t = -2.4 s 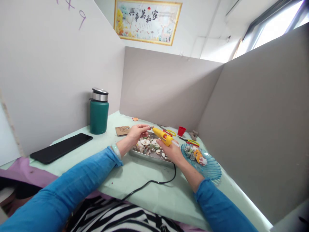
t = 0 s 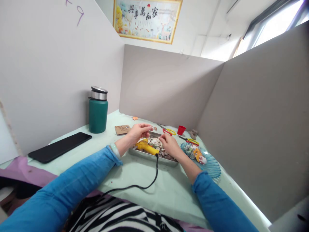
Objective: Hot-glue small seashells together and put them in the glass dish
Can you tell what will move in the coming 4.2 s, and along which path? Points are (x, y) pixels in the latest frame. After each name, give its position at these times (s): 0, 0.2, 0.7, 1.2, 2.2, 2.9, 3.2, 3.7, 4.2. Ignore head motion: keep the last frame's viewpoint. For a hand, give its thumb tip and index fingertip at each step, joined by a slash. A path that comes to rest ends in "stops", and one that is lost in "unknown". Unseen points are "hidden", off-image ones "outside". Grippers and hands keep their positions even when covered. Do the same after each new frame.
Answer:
left hand: (152, 129)/(152, 128) (153, 129)/(152, 128) (155, 130)/(154, 130) (156, 131)/(155, 131) (157, 133)/(156, 133) (156, 133)/(155, 133) (157, 133)/(155, 132) (158, 133)/(155, 132) (157, 133)/(156, 130)

